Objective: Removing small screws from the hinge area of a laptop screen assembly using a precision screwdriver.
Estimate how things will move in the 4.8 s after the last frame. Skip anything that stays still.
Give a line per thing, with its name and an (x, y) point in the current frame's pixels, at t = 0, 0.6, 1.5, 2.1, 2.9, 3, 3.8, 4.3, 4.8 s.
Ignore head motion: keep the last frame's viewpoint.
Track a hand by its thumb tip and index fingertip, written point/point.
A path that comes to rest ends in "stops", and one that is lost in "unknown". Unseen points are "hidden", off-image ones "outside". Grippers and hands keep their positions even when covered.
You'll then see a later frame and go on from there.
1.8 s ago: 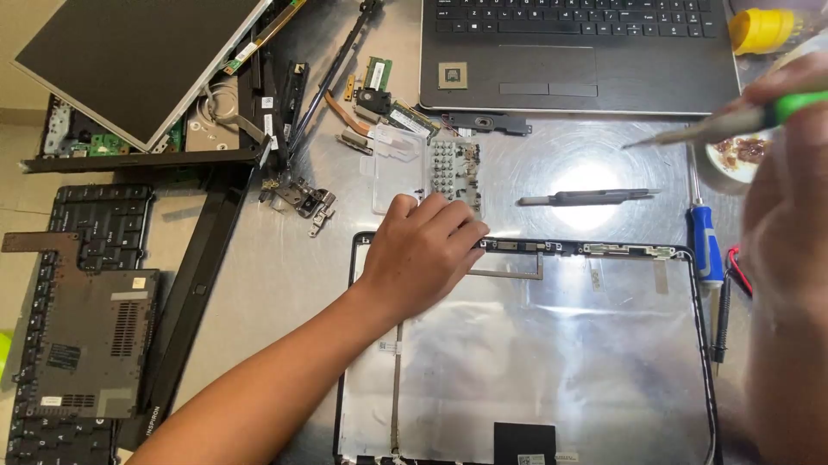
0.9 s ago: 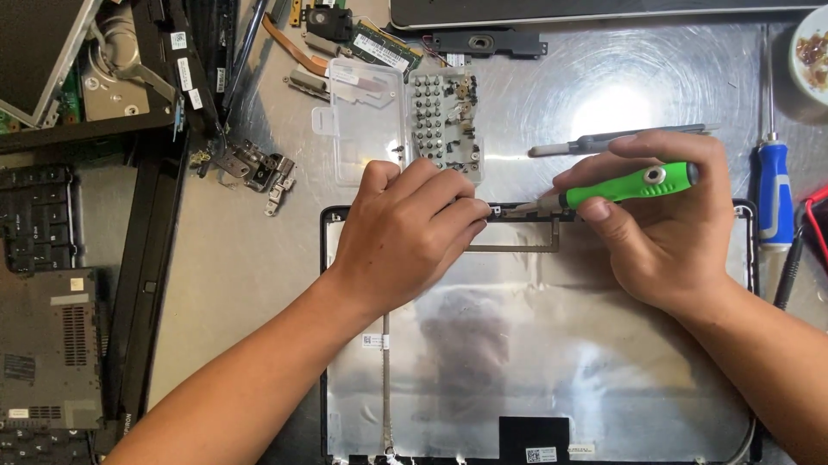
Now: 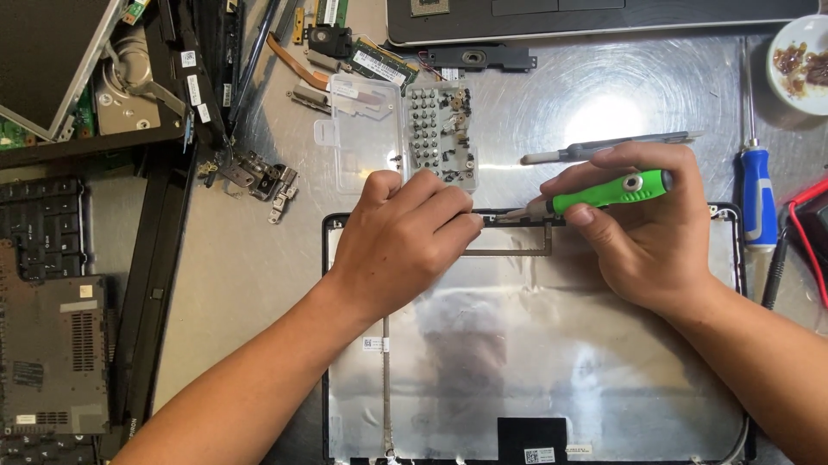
green precision screwdriver: (586, 198) (581, 200) (549, 225) (536, 191) (531, 203) (525, 203) (524, 206) (527, 200) (519, 215)
left hand: (450, 193)/(456, 231) (458, 200)/(461, 230) (480, 211)/(472, 234) (463, 213)/(473, 234) (472, 211)/(475, 237) (472, 212)/(475, 236) (472, 215)/(479, 233) stops
right hand: (571, 209)/(607, 166) (563, 211)/(600, 173) (534, 236)/(568, 169) (540, 189)/(539, 130) (531, 226)/(551, 173) (554, 209)/(541, 177) (517, 220)/(549, 197) (521, 209)/(552, 182) (519, 228)/(543, 205)

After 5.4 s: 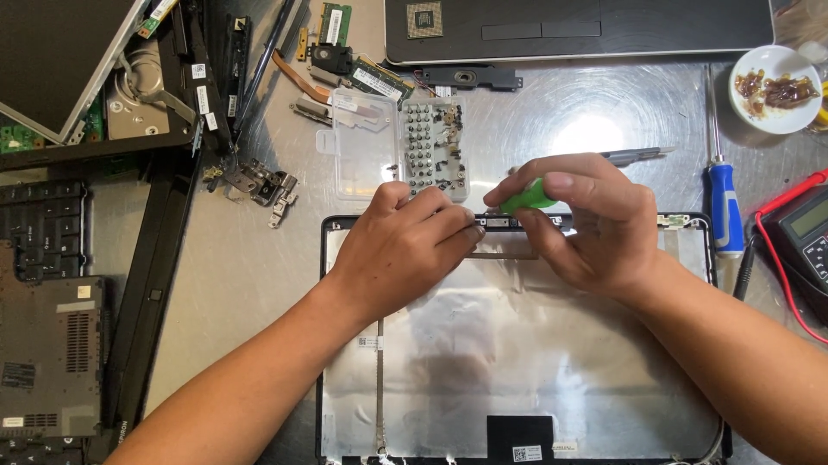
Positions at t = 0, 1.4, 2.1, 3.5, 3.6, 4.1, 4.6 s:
green precision screwdriver: (525, 201) (544, 220) (562, 196) (542, 192) stops
left hand: (465, 219)/(472, 232) (478, 222)/(457, 228) (479, 231)/(465, 212) (457, 218)/(453, 233) stops
right hand: (524, 209)/(552, 180) (551, 230)/(624, 214) (564, 205)/(641, 185) (541, 187)/(603, 168) stops

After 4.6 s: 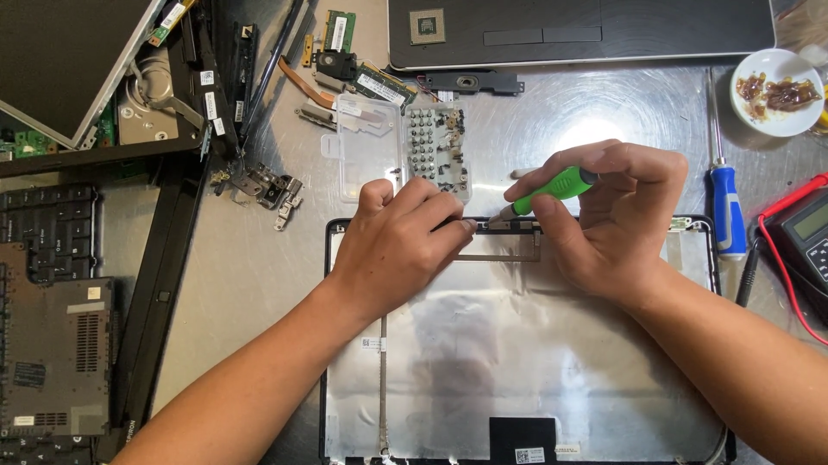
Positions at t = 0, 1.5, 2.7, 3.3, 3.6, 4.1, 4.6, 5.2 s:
green precision screwdriver: (543, 195) (549, 196) (529, 201) (525, 197) (527, 197) (523, 194) (527, 197) (514, 203)
left hand: (463, 219)/(457, 235) (480, 235)/(475, 238) (471, 226)/(469, 243) (455, 220)/(471, 243) (460, 217)/(465, 246) (466, 216)/(460, 248) (477, 223)/(464, 244) (461, 220)/(449, 256)
right hand: (542, 189)/(601, 169) (544, 193)/(607, 168) (523, 207)/(565, 192) (523, 203)/(556, 187) (539, 206)/(561, 184) (542, 196)/(549, 178) (522, 205)/(568, 180) (524, 210)/(551, 190)

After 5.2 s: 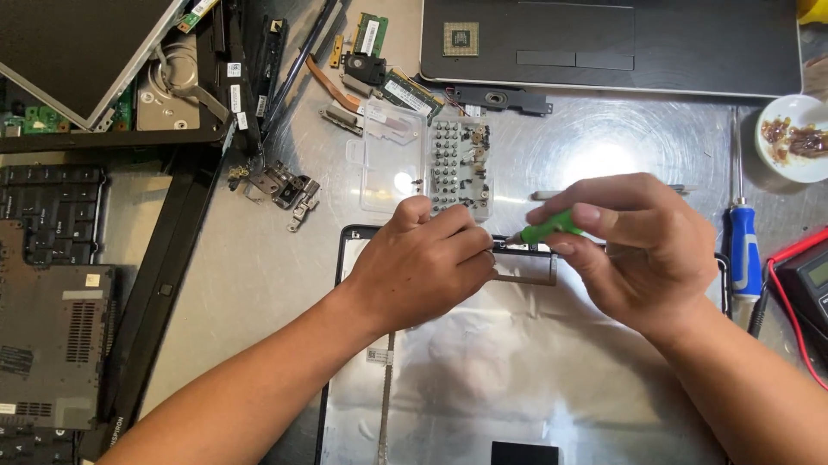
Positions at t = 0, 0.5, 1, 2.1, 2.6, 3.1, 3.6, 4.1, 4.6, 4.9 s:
green precision screwdriver: (546, 229) (541, 224) (544, 221) (540, 218) (544, 219) (534, 225) (535, 230) (538, 231) (542, 235) (567, 230)
left hand: (481, 238)/(466, 273) (490, 244)/(467, 270) (487, 240)/(468, 269) (483, 243)/(465, 271) (482, 241)/(463, 272) (387, 151)/(392, 160) (413, 182)/(411, 190) (399, 175)/(397, 189) (380, 174)/(383, 182) (392, 169)/(416, 158)
right hand: (554, 237)/(587, 220) (560, 244)/(574, 207) (569, 227)/(579, 206) (565, 225)/(573, 205) (558, 232)/(584, 210) (567, 230)/(572, 214) (559, 237)/(569, 221) (559, 238)/(573, 220) (565, 243)/(584, 226) (594, 243)/(633, 220)

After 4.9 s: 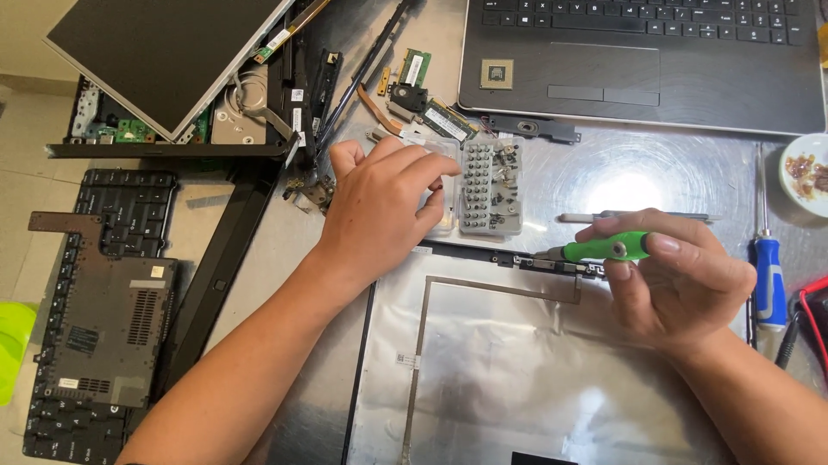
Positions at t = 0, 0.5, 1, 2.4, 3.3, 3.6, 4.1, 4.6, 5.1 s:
green precision screwdriver: (595, 249) (618, 251) (623, 277) (627, 278) (628, 271) (608, 296) (598, 302) (626, 265) (626, 220)
tiny black screw: hidden hidden (511, 267) (512, 266) (515, 259) (528, 295) (532, 314) (549, 269) (531, 255)
left hand: (431, 187)/(455, 178) (505, 262)/(480, 247) (526, 268)/(491, 259) (526, 268)/(501, 263) (524, 252)/(500, 255) (536, 301)/(516, 291) (544, 334)/(521, 300) (442, 194)/(448, 189) (500, 349)/(509, 273)
right hand: (620, 263)/(658, 242) (654, 267)/(713, 255) (655, 282)/(735, 298) (663, 297)/(741, 284) (670, 290)/(737, 280) (630, 314)/(690, 302) (611, 315)/(655, 292) (653, 275)/(704, 263) (661, 205)/(705, 194)

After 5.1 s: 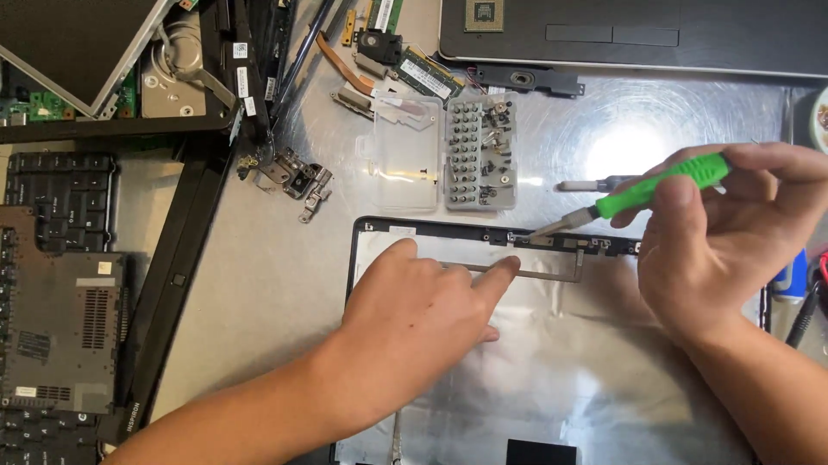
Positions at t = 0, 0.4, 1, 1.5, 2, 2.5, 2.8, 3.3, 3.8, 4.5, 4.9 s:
green precision screwdriver: (637, 195) (634, 182) (604, 222) (583, 239) (567, 252) (559, 248) (558, 240) (559, 242) (561, 233) stops
left hand: (491, 337)/(501, 254) (498, 355)/(512, 244) stops
right hand: (680, 177)/(737, 162) (681, 153)/(734, 147) (621, 219)/(701, 213) (589, 257)/(645, 245) (592, 285)/(623, 265) (594, 265)/(613, 257) (570, 252)/(607, 242) (563, 253)/(604, 247) (565, 244)/(609, 232) (556, 239)/(596, 225) (555, 238)/(601, 223)

